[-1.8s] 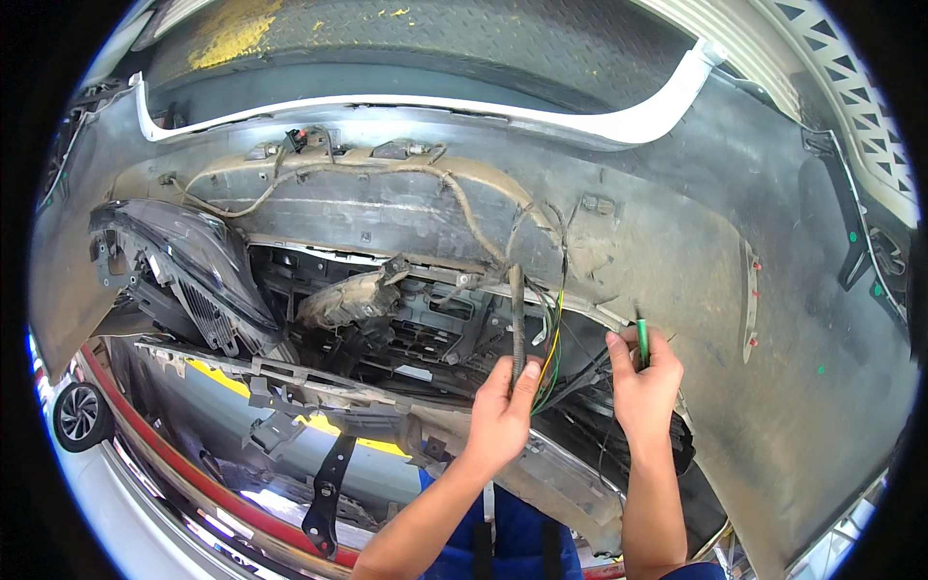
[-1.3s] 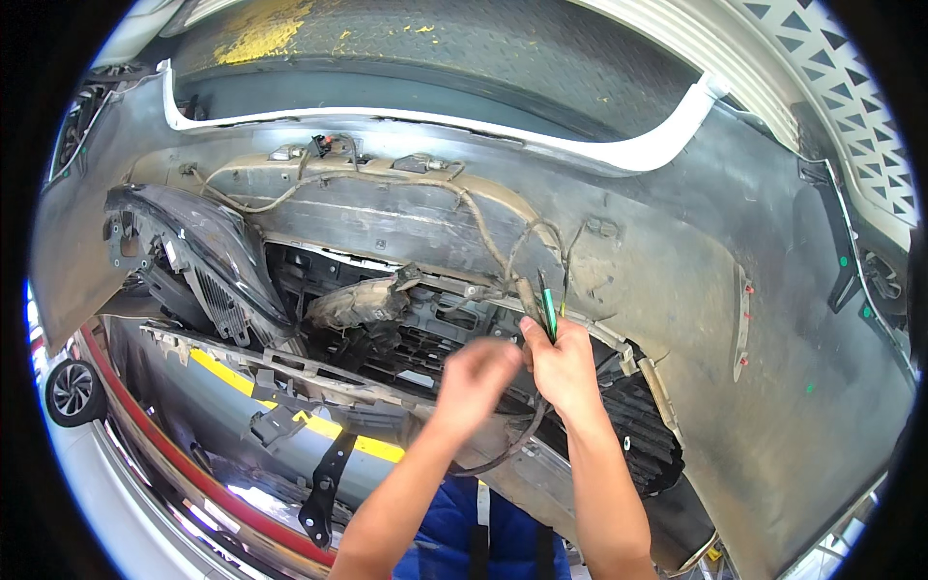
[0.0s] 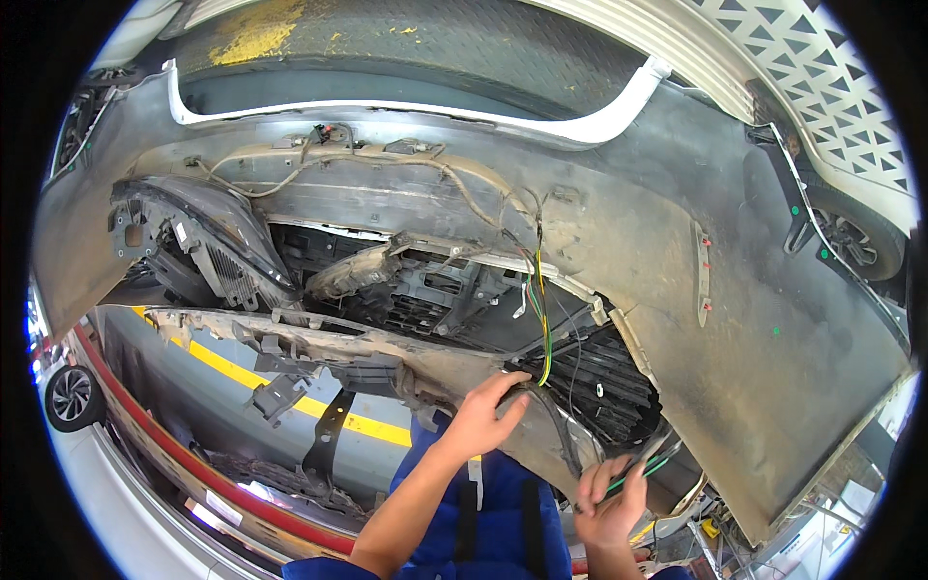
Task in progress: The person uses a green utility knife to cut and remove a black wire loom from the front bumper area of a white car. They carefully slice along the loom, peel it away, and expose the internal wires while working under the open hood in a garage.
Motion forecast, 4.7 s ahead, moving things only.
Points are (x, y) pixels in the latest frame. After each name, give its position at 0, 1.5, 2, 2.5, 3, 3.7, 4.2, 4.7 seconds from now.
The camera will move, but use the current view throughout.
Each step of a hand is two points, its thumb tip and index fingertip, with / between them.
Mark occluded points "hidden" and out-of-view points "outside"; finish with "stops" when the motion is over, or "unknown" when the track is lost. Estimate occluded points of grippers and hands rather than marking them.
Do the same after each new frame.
green utility knife: (638, 473) (605, 446) (539, 443) (536, 535) (711, 503) outside outside outside
black wire loom piece: (566, 439) (237, 577) (201, 531) (334, 525) (525, 463) (370, 567) (376, 553) (388, 543)
dusty wiring harness with colored wires: (493, 223) (494, 201) (522, 219) (511, 213) (542, 221) (491, 227) (477, 229) (479, 234)
left hand: (526, 400)/(526, 375) (171, 577)/outside unknown
right hand: (650, 462)/(614, 471) (601, 424)/(600, 434) (551, 426)/(546, 432) (522, 527)/(503, 520) (716, 488)/(707, 482) outside outside outside

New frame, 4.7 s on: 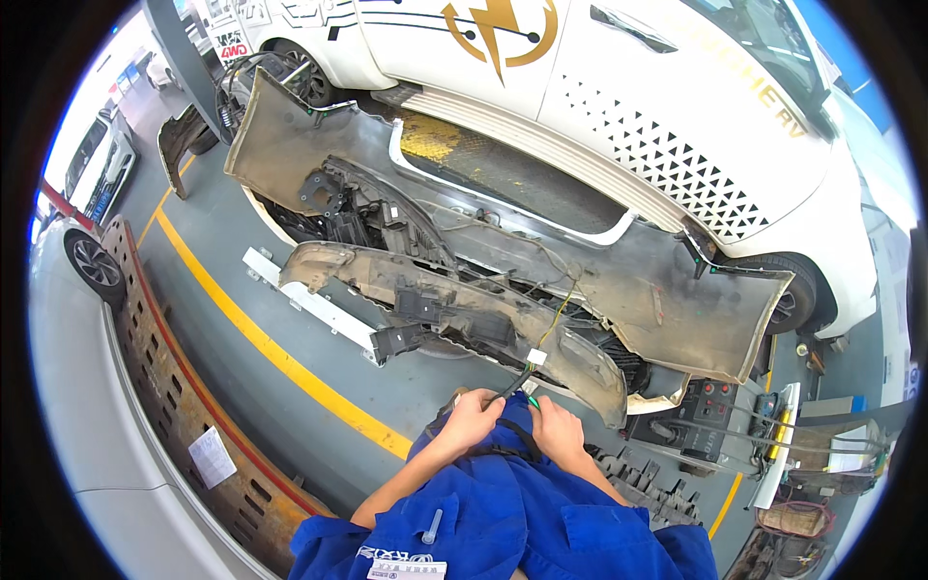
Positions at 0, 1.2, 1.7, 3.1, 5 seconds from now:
green utility knife: (534, 403) (635, 456) (655, 456) (584, 289) (584, 278)
black wire loom piece: (496, 399) (604, 422) (585, 431) (496, 201) (496, 201)
dusty wiring harness with colored wires: (560, 265) (582, 287) (568, 262) (568, 262) (559, 262)
left hand: (503, 400)/(505, 403) (615, 417)/(611, 416) (627, 420)/(628, 420) (576, 323)/(574, 321) (578, 278)/(576, 287)
right hand: (532, 409)/(541, 408) (628, 457)/(630, 456) (653, 450)/(638, 462) (577, 288)/(583, 294) (579, 282)/(580, 286)

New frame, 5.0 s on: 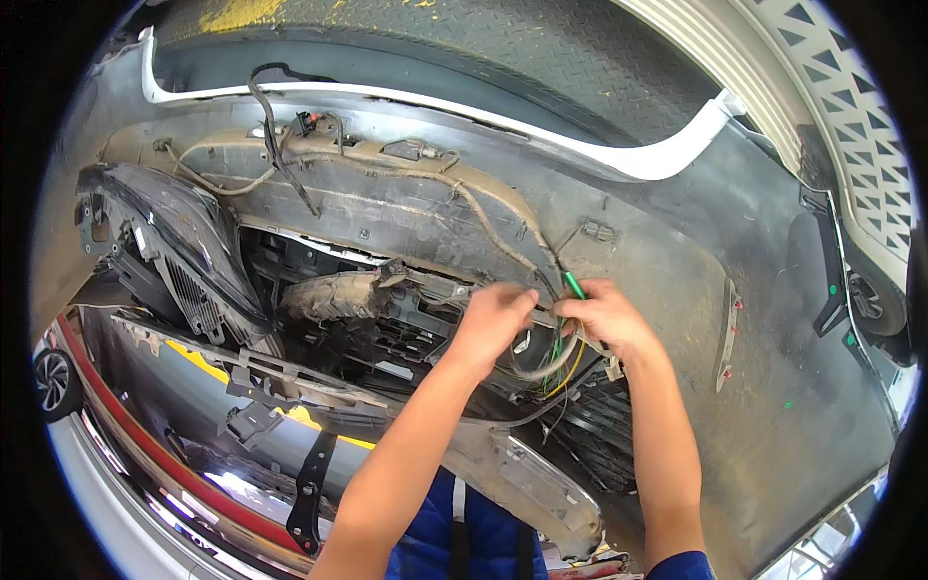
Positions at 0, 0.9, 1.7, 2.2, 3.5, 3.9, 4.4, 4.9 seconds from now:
green utility knife: (574, 286) (604, 317) (614, 263) (575, 281) (493, 205) (502, 206) (500, 219) (499, 220)
dusty wiring harness with colored wires: (503, 245) (489, 245) (506, 250) (509, 244) (486, 215) (477, 212) (475, 207) (471, 206)
left hand: (552, 315)/(549, 320) (548, 310)/(556, 293) (555, 324)/(559, 306) (544, 311)/(553, 294) (489, 248)/(510, 244) (480, 249)/(502, 248) (478, 255)/(498, 262) (473, 257)/(492, 265)
right hand: (558, 304)/(561, 308) (586, 328)/(585, 317) (618, 289)/(595, 242) (587, 302)/(573, 283) (505, 226)/(500, 191) (519, 237)/(505, 197) (505, 252)/(506, 211) (504, 257)/(505, 214)

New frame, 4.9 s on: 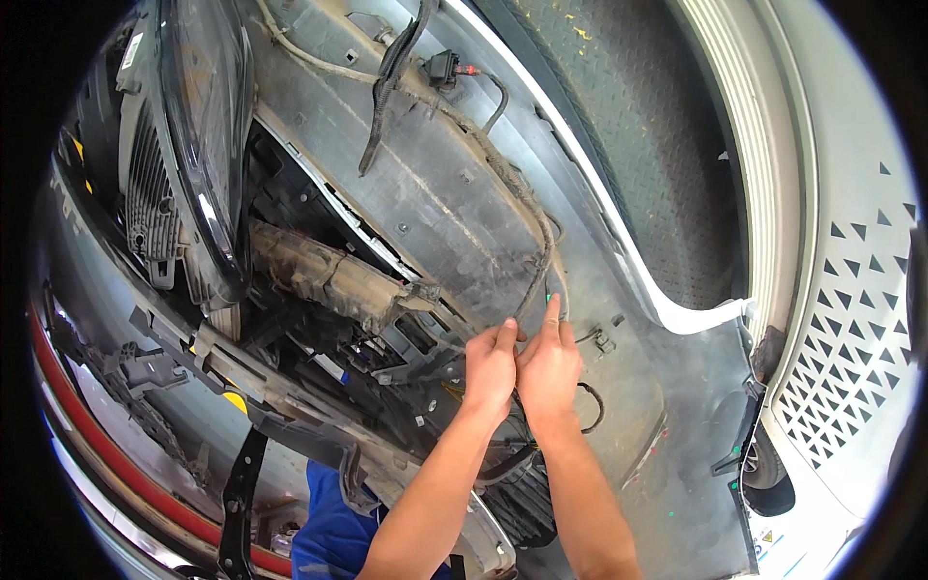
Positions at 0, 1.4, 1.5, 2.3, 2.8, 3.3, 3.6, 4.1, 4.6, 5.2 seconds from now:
green utility knife: (550, 300) (573, 298) (570, 301) (520, 287) (516, 278) (516, 272) (512, 271) (514, 273) (519, 288) (516, 304)
dusty wiring harness with colored wires: (538, 275) (533, 302) (532, 304) (504, 280) (505, 273) (507, 268) (507, 262) (507, 259) (506, 264) (505, 268)
left hand: (510, 321)/(525, 339) (508, 356)/(507, 350) (493, 316)/(483, 306) (494, 228)/(484, 219) (493, 225)/(477, 215) (495, 226)/(482, 222) stops
right hand: (536, 335)/(558, 298) (532, 309)/(551, 326) (529, 309)/(549, 326) (524, 308)/(529, 281) (523, 299)/(524, 274) (522, 302)/(528, 267) (517, 308)/(527, 265) (513, 315)/(528, 267) (517, 315)/(528, 284) (513, 326)/(524, 301)

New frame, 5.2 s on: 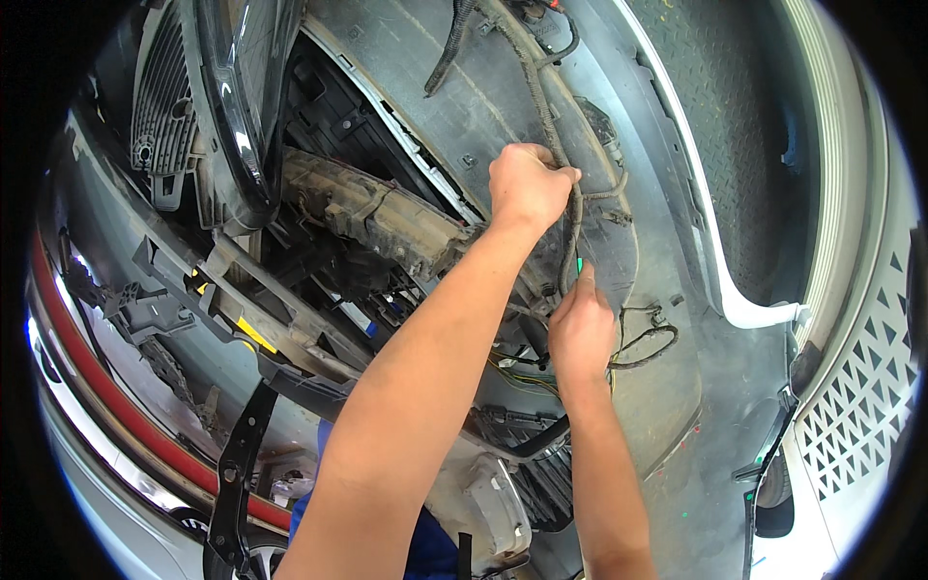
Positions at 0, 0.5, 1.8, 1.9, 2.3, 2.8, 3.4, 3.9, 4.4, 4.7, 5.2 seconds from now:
green utility knife: (580, 267) (577, 279) (573, 296) (573, 295) (581, 295) (595, 288) (594, 296) (596, 309) (600, 319) (604, 352) (625, 277)
dusty wiring harness with colored wires: (576, 225) (576, 225) (573, 228) (573, 231) (577, 233) (589, 241) (588, 242) (590, 240) (591, 237) (594, 236) (599, 251)
left hand: (574, 174)/(555, 171) (576, 174)/(558, 173) (578, 175)/(559, 170) (580, 192)/(560, 183) (584, 231)/(566, 225) (593, 243)/(573, 239) (595, 242)/(574, 238) (593, 240)/(577, 235) (589, 242)/(580, 232) (587, 237)/(578, 226) (604, 256)/(594, 257)
right hand: (574, 291)/(589, 265) (575, 300)/(586, 277) (574, 308)/(575, 291) (574, 308)/(576, 290) (584, 310)/(587, 290) (593, 307)/(602, 287) (589, 319)/(602, 293) (594, 330)/(603, 305) (598, 344)/(606, 319) (602, 364)/(610, 341) (598, 279)/(598, 270)

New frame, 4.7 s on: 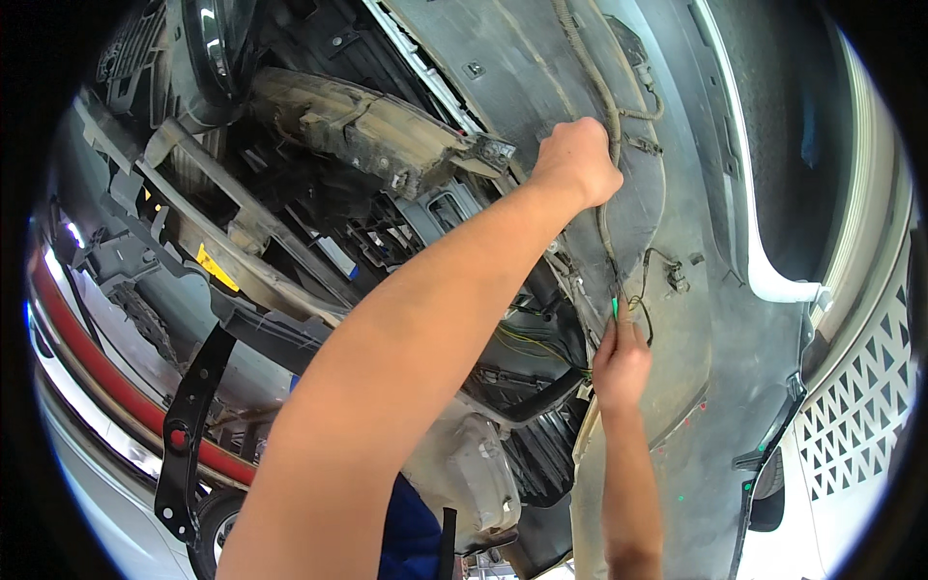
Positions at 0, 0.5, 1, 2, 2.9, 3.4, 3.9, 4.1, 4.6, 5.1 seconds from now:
green utility knife: (615, 309) (648, 221) (654, 231) (650, 223) (673, 231) (663, 237) (688, 257) (681, 250) (677, 201) (663, 202)
dusty wiring harness with colored wires: (612, 174) (621, 187) (618, 203) (616, 206) (633, 208) (620, 209) (664, 216) (664, 218) (635, 185) (630, 185)
left hand: (605, 174)/(594, 162) (627, 192)/(614, 193) (626, 210)/(608, 206) (621, 215)/(608, 212) (632, 208)/(624, 208) (646, 209)/(614, 213) (679, 202)/(650, 219) (677, 196)/(650, 215) (635, 211)/(613, 214) (627, 212)/(601, 210)
right hand: (613, 322)/(623, 297) (619, 218)/(618, 210) (620, 228)/(610, 224) (621, 234)/(612, 233) (644, 210)/(634, 226) (630, 221)/(618, 230) (677, 231)/(656, 241) (674, 229)/(656, 233) (651, 184)/(639, 198) (642, 186)/(628, 191)

